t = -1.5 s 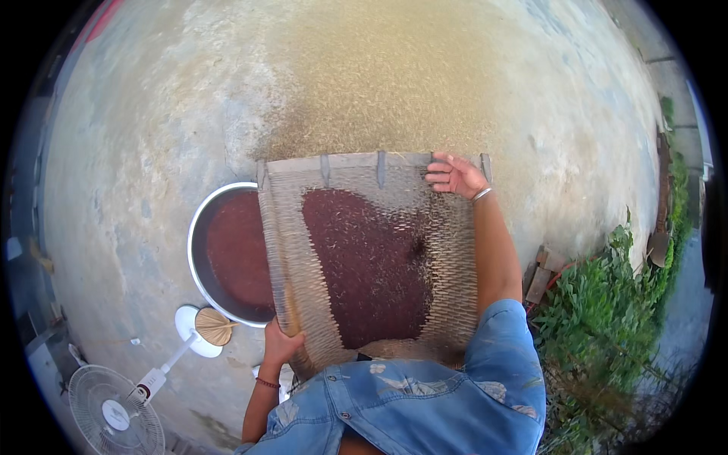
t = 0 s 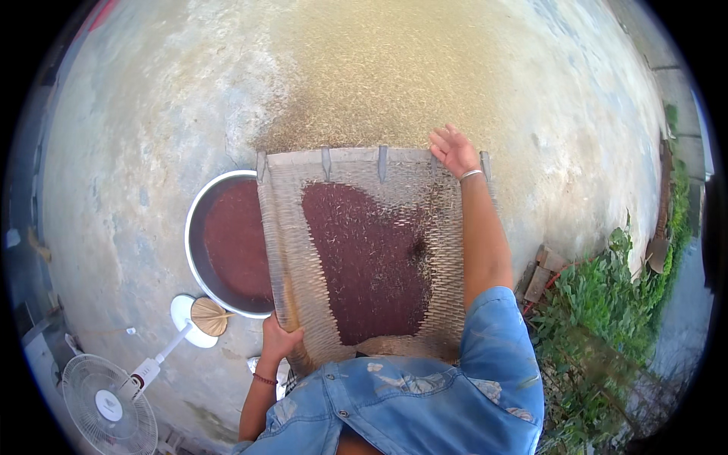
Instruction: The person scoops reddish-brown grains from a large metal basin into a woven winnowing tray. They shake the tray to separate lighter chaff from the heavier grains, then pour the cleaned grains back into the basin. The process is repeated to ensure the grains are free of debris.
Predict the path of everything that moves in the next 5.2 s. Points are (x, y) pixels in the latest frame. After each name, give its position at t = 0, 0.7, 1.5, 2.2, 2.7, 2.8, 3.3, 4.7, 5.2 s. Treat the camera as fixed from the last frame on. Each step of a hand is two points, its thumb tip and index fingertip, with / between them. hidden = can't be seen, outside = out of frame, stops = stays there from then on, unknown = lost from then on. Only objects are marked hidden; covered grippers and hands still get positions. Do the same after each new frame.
woven winnowing tray: (373, 253) (380, 254) (403, 254) (363, 274) (322, 353) (315, 361) (339, 391) (356, 389) (357, 398)
left hand: (302, 328)/(290, 311) (304, 325)/(294, 310) (299, 320)/(287, 301) (297, 348)/(284, 338) (303, 389)/(303, 368) (310, 388)/(307, 364) (347, 407)/(339, 381) (381, 424)/(371, 401) (379, 434)/(371, 418)
right hand: (454, 136)/(447, 133) (487, 244)/(487, 238) (500, 272)/(501, 272) (474, 256)/(487, 248) (475, 316)/(471, 276) (483, 339)/(475, 297) (548, 379)/(571, 345) (515, 383)/(531, 357) (519, 390)/(534, 361)

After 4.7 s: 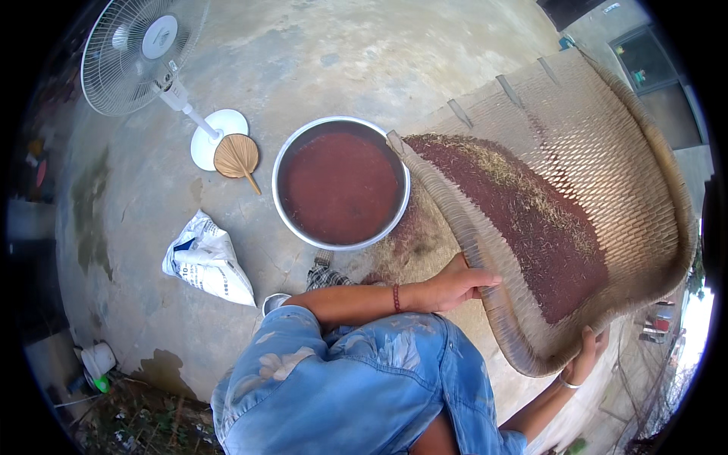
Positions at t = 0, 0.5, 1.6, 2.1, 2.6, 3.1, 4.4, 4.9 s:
woven winnowing tray: (557, 205) (554, 209) (551, 215) (549, 212) (547, 211) (545, 212) (543, 217) (538, 218)
right hand: (587, 330)/(600, 312) (592, 333)/(602, 314) (597, 335)/(607, 313) (597, 336)/(608, 317) (598, 338)/(609, 322) (600, 340)/(612, 325) (605, 337)/(615, 319) (605, 336)/(613, 318)

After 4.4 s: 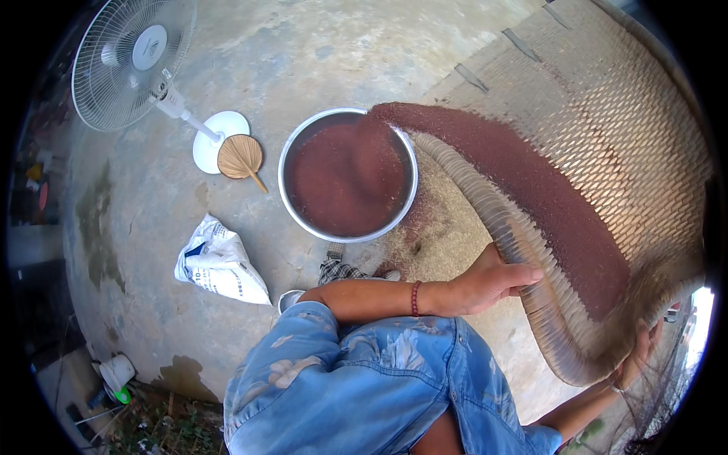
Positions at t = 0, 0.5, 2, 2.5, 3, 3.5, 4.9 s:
woven winnowing tray: (574, 184) (569, 185) (575, 188) (586, 200) (587, 204) (580, 201) (606, 220)
left hand: (537, 273)/(542, 245) (536, 271)/(539, 243) (540, 272)/(544, 249) (536, 273)/(545, 256) (537, 273)/(546, 256) (539, 275)/(548, 261) (534, 275)/(544, 270)
right hand: (645, 322)/(653, 300) (645, 321)/(651, 299) (654, 318)/(663, 294) (656, 318)/(665, 292) (659, 317)/(671, 289) (661, 312)/(674, 282) (676, 297)/(680, 254)

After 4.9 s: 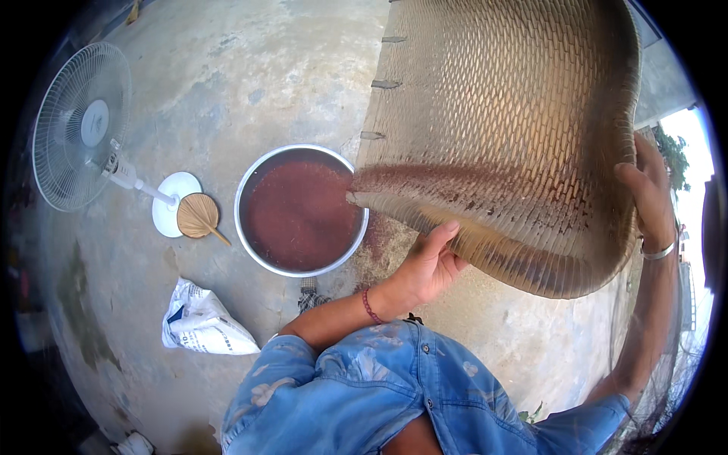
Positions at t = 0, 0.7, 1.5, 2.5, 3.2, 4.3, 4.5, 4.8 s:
woven winnowing tray: (503, 139) (501, 135) (429, 143) (450, 192) (443, 228) (478, 284) (476, 298) (470, 320)
left hand: (453, 223)/(469, 217) (455, 229)/(472, 226) (405, 210)/(422, 209) (387, 246)/(398, 253) (361, 227)/(368, 233) (469, 295)/(466, 282) (394, 298)/(401, 293) (318, 312)/(315, 304)
right hand: (624, 172)/(611, 135) (619, 162)/(608, 123) (482, 125)/(486, 107) (481, 258)/(495, 233) (476, 281)/(479, 267) (444, 352)/(436, 345) (459, 338)/(451, 329) (452, 341)/(447, 334)

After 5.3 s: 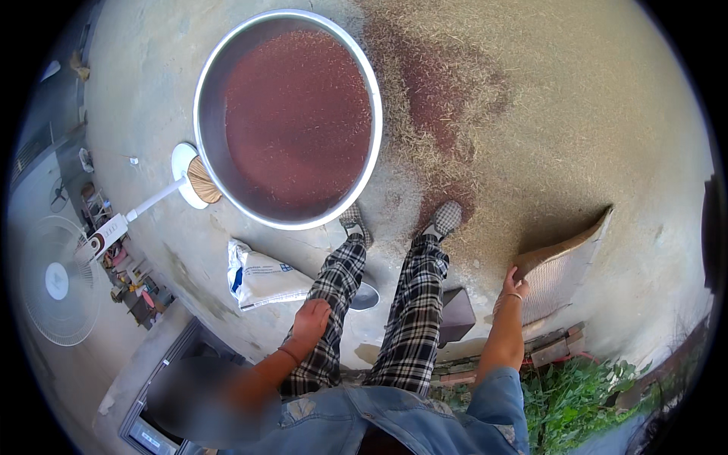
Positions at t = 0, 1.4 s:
woven winnowing tray: (557, 271) (499, 281)
left hand: (329, 311)/(327, 306) (308, 330)/(311, 306)
right hand: (521, 276)/(518, 268) (391, 331)/(394, 323)

